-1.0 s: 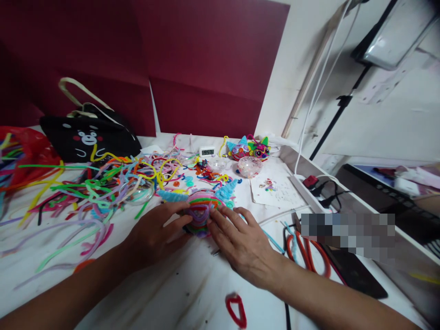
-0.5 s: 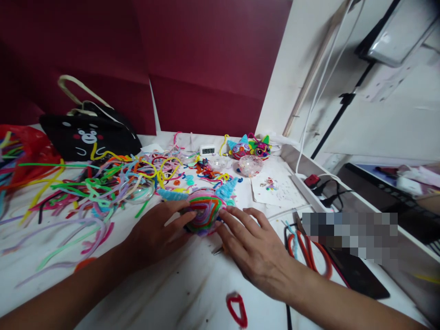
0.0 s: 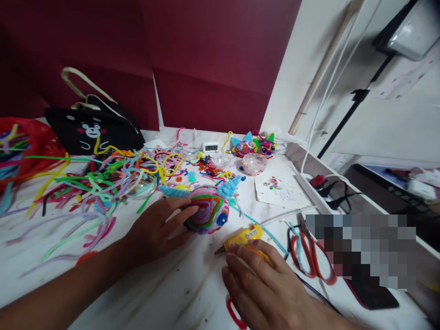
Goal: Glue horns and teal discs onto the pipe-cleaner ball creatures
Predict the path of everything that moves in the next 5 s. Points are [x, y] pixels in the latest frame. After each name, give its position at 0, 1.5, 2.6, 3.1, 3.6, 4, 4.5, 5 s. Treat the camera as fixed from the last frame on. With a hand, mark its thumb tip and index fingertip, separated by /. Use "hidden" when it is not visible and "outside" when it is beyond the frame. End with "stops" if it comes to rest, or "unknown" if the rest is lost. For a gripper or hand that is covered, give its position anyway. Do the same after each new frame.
teal pipe-cleaner disc: [192, 177] [192, 177] [193, 179] [192, 152] [208, 264] [207, 291] [228, 255] [228, 239]
left hand: [190, 228]/[198, 210] [150, 188]/[157, 184] [188, 180]/[192, 180] [192, 154]/[191, 151] [196, 263]/[195, 263] [200, 293]/[194, 297] [177, 233]/[172, 221] [190, 230]/[188, 205]
right hand: [237, 286]/[224, 274] [270, 218]/[259, 213] unknown

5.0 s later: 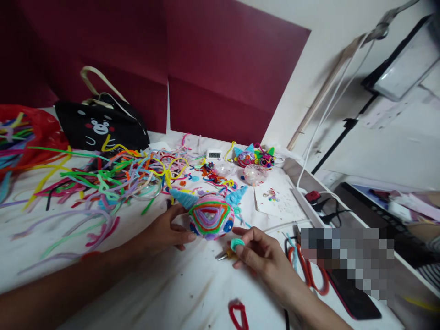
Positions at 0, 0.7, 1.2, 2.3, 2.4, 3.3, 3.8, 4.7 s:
teal pipe-cleaner disc: [237, 245] [237, 243] [230, 255] [228, 260] [229, 261] [225, 260] [226, 258] [233, 251]
right hand: [235, 246]/[244, 252] [237, 244]/[241, 250] [228, 257]/[231, 261] [234, 268]/[229, 262] [234, 268]/[230, 264] [233, 265]/[225, 262] [235, 262]/[226, 256] [240, 257]/[233, 244]

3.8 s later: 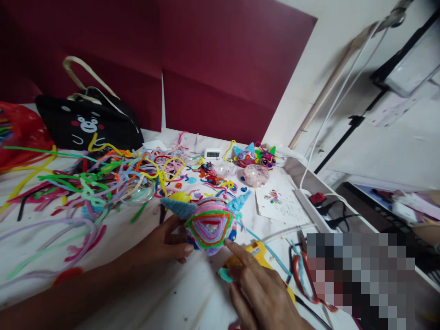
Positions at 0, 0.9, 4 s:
teal pipe-cleaner disc: [225, 275] [234, 266] [204, 292]
yellow hot glue gun: [256, 255] [256, 255] [246, 270]
left hand: [195, 245]/[196, 216] [194, 248]/[192, 226] unknown
right hand: [237, 283]/[225, 273] [242, 275]/[233, 259] [233, 255]/[234, 250]

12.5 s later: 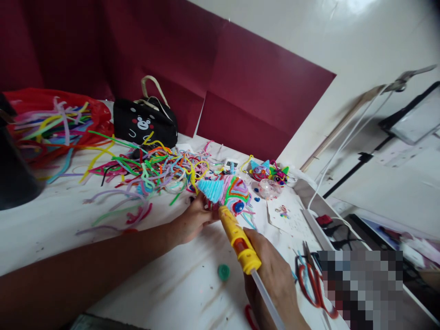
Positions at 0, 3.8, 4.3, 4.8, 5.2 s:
multicolored pipe-cleaner ball creature with long blue horns: [233, 194] hidden hidden [233, 192] [228, 187]
yellow hot glue gun: [239, 241] [235, 249] [235, 248] [279, 231] [272, 235]
right hand: [246, 252]/[242, 233] [244, 263]/[241, 237] [245, 261]/[241, 236] [268, 249]/[268, 249] [266, 254]/[269, 257]

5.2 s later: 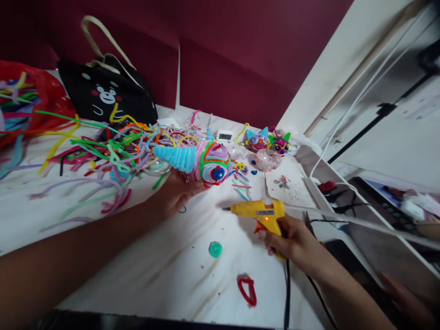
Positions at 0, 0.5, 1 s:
yellow hot glue gun: [263, 215] [252, 213] [245, 210]
left hand: [205, 181]/[199, 155] [208, 187]/[205, 169] [209, 194]/[208, 170]
right hand: [258, 234]/[262, 235] [257, 224]/[266, 229] [215, 258]/[211, 250]

